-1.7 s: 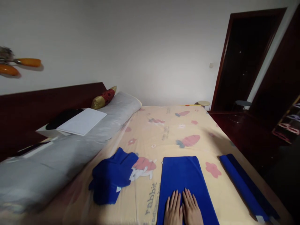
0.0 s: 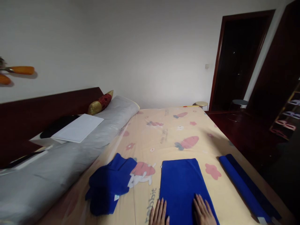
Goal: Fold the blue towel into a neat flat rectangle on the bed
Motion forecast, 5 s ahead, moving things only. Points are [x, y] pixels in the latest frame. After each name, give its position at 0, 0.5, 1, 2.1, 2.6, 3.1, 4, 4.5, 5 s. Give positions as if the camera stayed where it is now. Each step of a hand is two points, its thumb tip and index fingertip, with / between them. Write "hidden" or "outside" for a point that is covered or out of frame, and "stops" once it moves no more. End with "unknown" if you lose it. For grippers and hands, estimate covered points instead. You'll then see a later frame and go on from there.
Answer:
right hand: [194, 211]/[193, 199] [179, 203]/[178, 189] [200, 198]/[201, 185] unknown

